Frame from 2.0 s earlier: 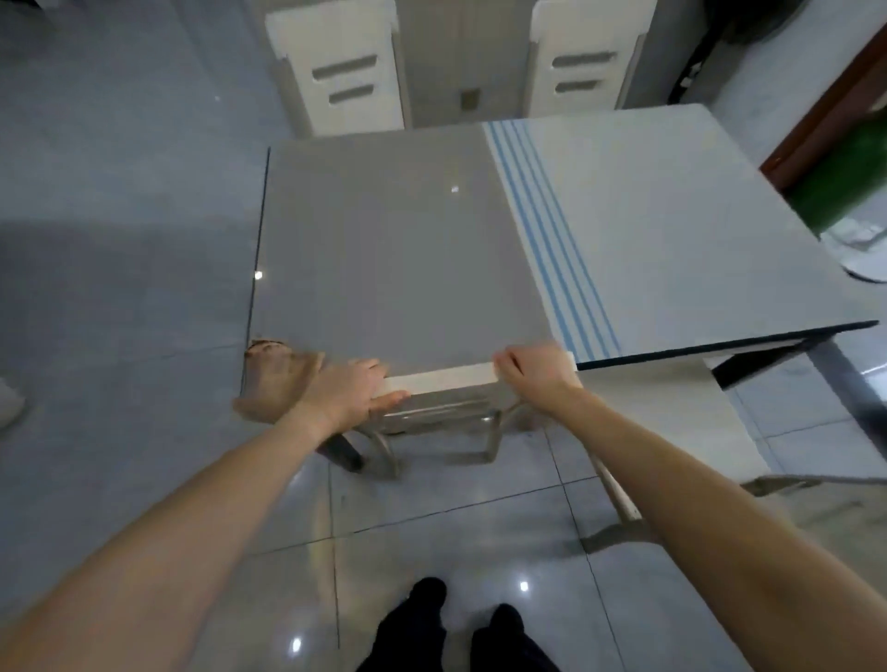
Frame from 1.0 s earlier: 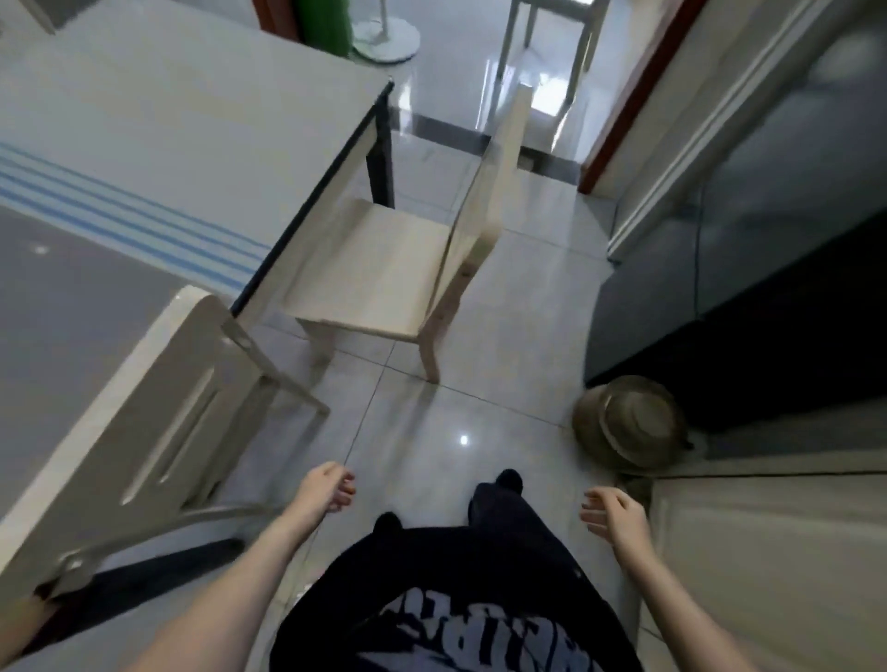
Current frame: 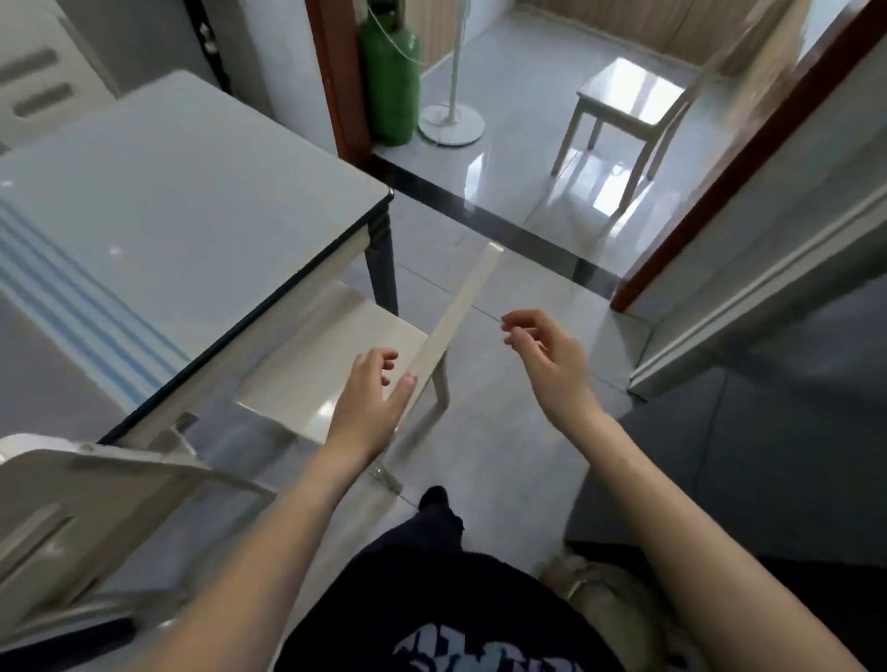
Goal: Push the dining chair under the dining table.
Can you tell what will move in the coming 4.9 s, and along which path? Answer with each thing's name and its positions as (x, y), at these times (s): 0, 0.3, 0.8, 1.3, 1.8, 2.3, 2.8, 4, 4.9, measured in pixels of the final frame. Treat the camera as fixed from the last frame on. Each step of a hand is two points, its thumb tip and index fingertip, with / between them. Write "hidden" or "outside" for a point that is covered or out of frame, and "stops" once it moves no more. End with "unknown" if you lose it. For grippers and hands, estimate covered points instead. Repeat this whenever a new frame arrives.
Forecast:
white dining chair: (409, 353) (424, 352) (406, 369) (374, 346) (344, 330) (336, 324) (312, 318) (307, 286) (293, 275)
left hand: (412, 373)/(398, 356) (441, 348)/(424, 344) (424, 335)/(423, 378) (369, 309)/(360, 351) (308, 296)/(306, 337) (291, 288)/(286, 332) (253, 276)/(253, 316) (237, 255)/(238, 292) (226, 248)/(226, 288)
right hand: (513, 330)/(502, 325) (474, 293)/(466, 278) (456, 273)/(479, 282) (409, 251)/(433, 266) (364, 235)/(388, 247) (346, 219)/(372, 239) (322, 219)/(345, 233) (310, 197)/(325, 211) (302, 201)/(321, 213)

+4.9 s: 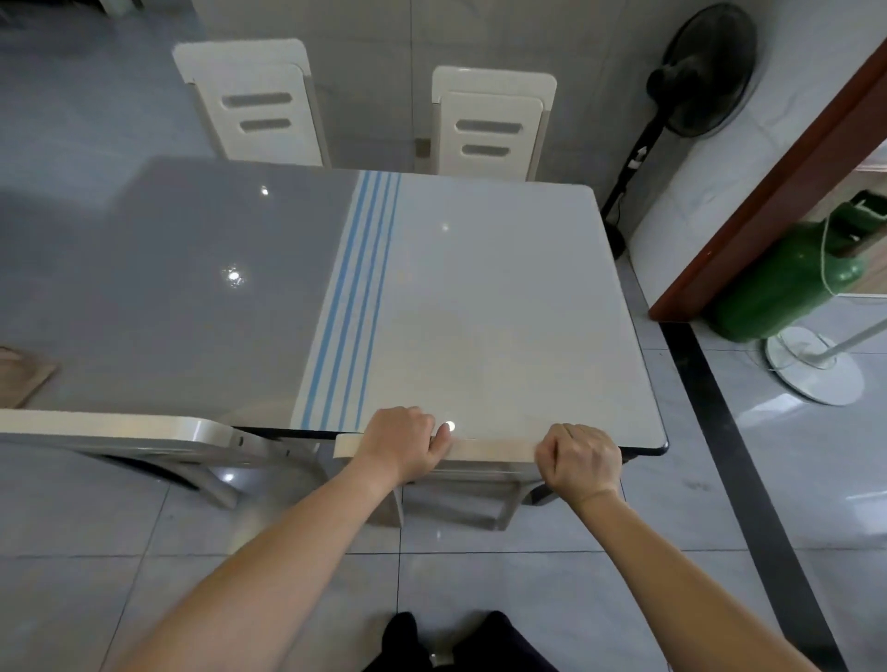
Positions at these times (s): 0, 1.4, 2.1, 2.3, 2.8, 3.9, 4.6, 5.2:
white dining chair: (485, 460) (472, 494) stops
left hand: (447, 424)/(417, 444) outside outside outside outside outside outside outside
right hand: (555, 433)/(561, 456) (415, 566)/(416, 582) (153, 613)/(146, 633) (127, 577)/(124, 589) outside outside outside outside

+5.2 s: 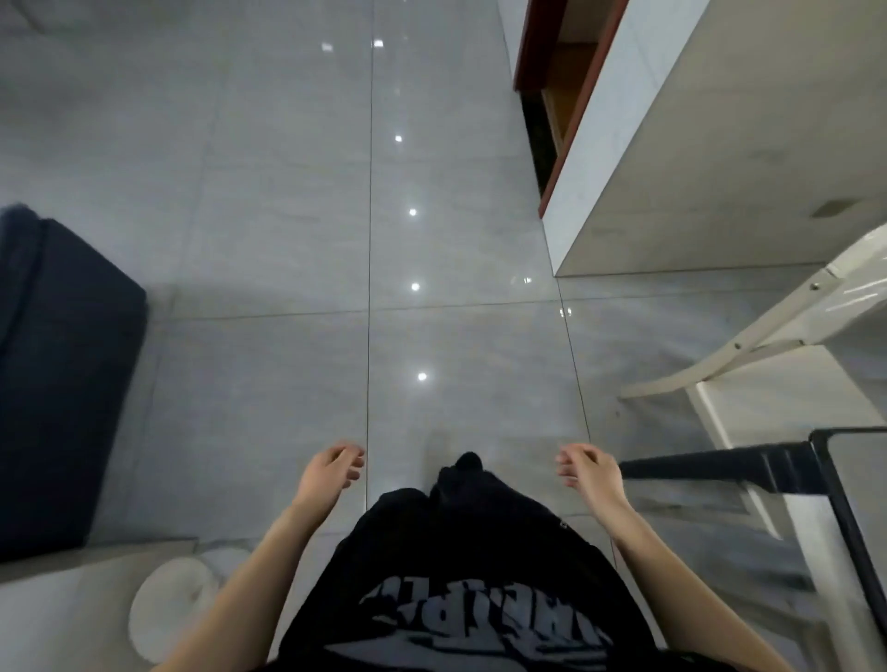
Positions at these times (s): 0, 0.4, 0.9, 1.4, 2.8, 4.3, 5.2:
white dining chair: (790, 353) (790, 353) (790, 353) (790, 353) (819, 352) (840, 351) (830, 403)
left hand: (353, 454)/(364, 461) (373, 323)/(381, 332) (489, 163)/(490, 170) (749, 105)/(747, 120) outside outside outside
right hand: (565, 455)/(558, 460) (551, 327)/(545, 331) (618, 289)/(610, 287) (867, 172)/(882, 165) outside outside outside

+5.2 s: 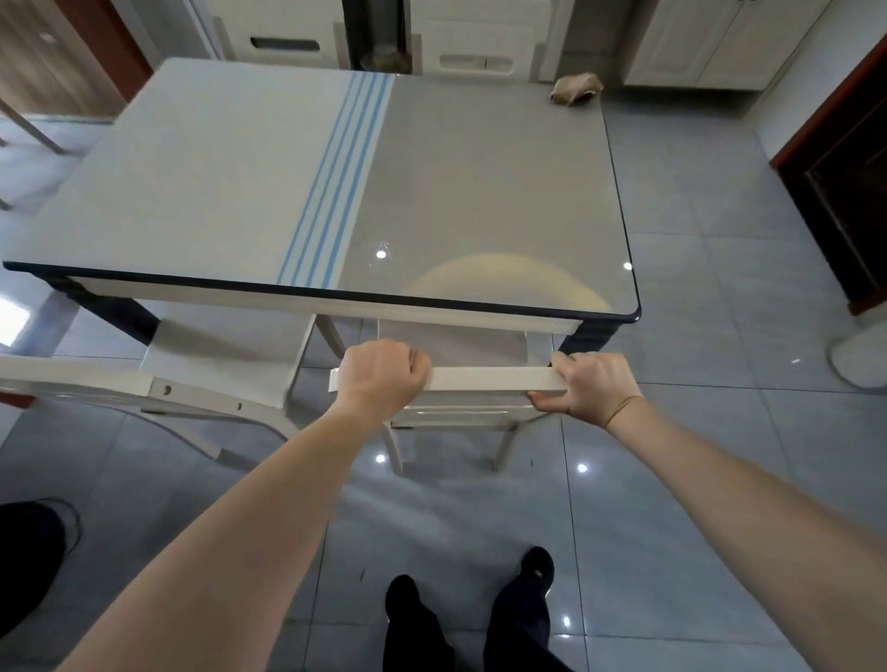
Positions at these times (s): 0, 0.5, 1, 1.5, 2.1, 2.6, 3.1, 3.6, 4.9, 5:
white dining chair: (471, 388) (460, 367) (448, 343) (445, 338) (441, 340) (419, 342) stops
white dining chair: (159, 385) (159, 385) (159, 385) (159, 385) (159, 385) (159, 385) (159, 385) (159, 385) (128, 377) (128, 375)
left hand: (413, 352)/(397, 384) (393, 317)/(379, 345) (391, 287)/(373, 311) (387, 282)/(371, 303) (385, 294)/(387, 302) (299, 631)/(311, 620) outside outside outside outside
right hand: (530, 387)/(571, 378) (507, 359)/(545, 353) (498, 326)/(539, 322) (494, 322)/(533, 318) (497, 320)/(514, 310) (435, 447)/(439, 458) (292, 483)/(296, 491) (149, 449)/(147, 460) (37, 346)/(65, 379) (40, 341)/(64, 375)

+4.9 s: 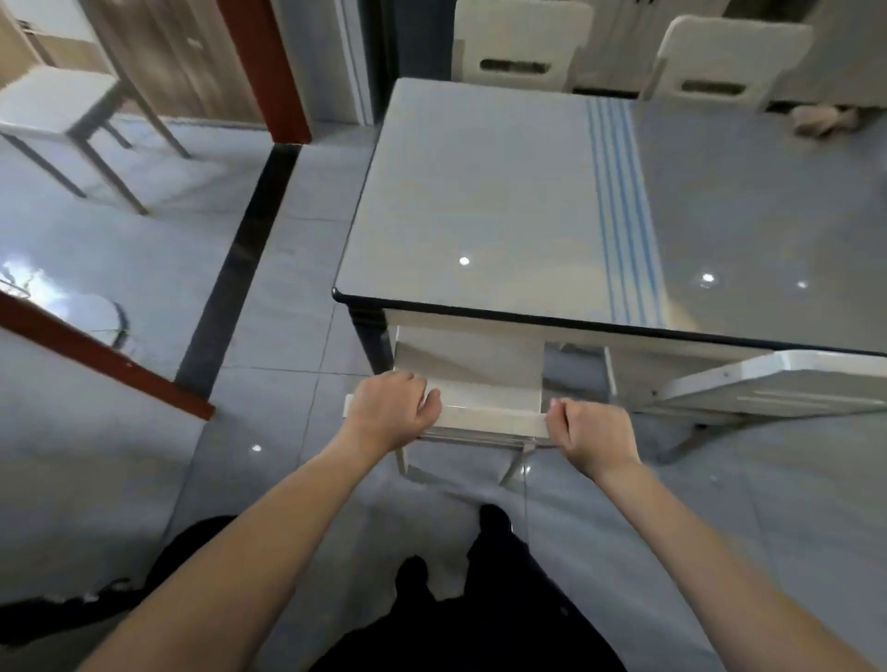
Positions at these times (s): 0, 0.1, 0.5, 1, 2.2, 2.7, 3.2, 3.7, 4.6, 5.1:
white dining chair: (471, 413) (473, 411) (459, 391) (475, 364) (489, 340) (486, 342) (496, 342) stops
left hand: (433, 386)/(411, 405) (431, 379)/(406, 401) (400, 339)/(379, 354) (428, 302)/(408, 323) (450, 282)/(434, 301) (452, 286)/(443, 307) (466, 298)/(472, 305) (568, 427)/(560, 432) (776, 470)/(766, 478) outside
right hand: (558, 404)/(573, 436) (556, 399)/(570, 431) (523, 369)/(536, 398) (546, 320)/(558, 348) (566, 289)/(574, 316) (564, 297)/(578, 322) (598, 396)/(600, 383) outside outside outside

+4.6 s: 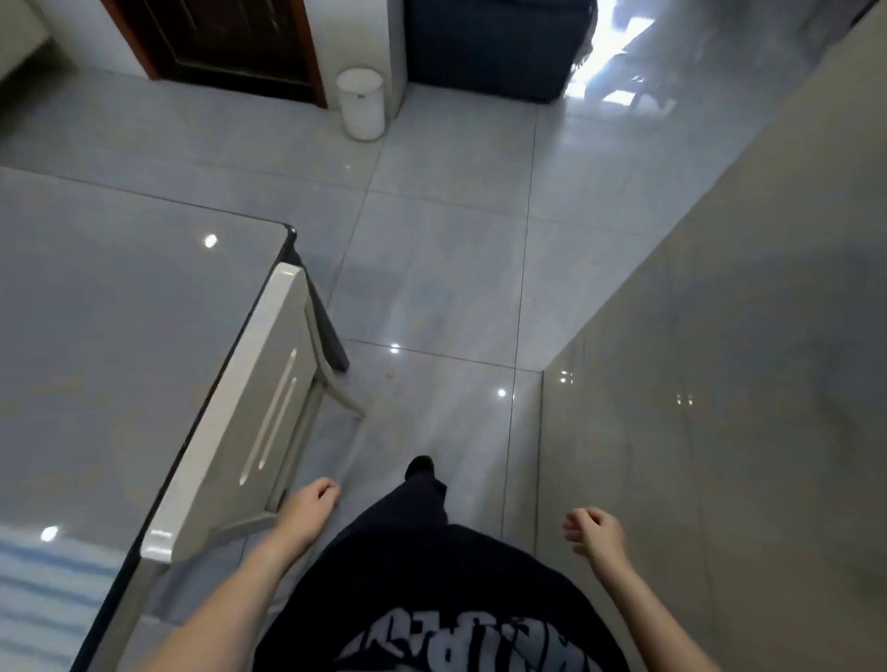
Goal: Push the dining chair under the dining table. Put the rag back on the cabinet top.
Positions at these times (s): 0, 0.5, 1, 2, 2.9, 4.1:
left hand: (335, 492)/(340, 507) (381, 329)/(386, 338) (378, 258)/(390, 258) (246, 113)/(252, 104) (49, 78)/(50, 73) (21, 163)/(26, 178)
right hand: (573, 520)/(566, 527) (574, 352)/(565, 355) (519, 192)/(514, 198) (324, 43)/(323, 47) (98, 36)/(98, 38) outside

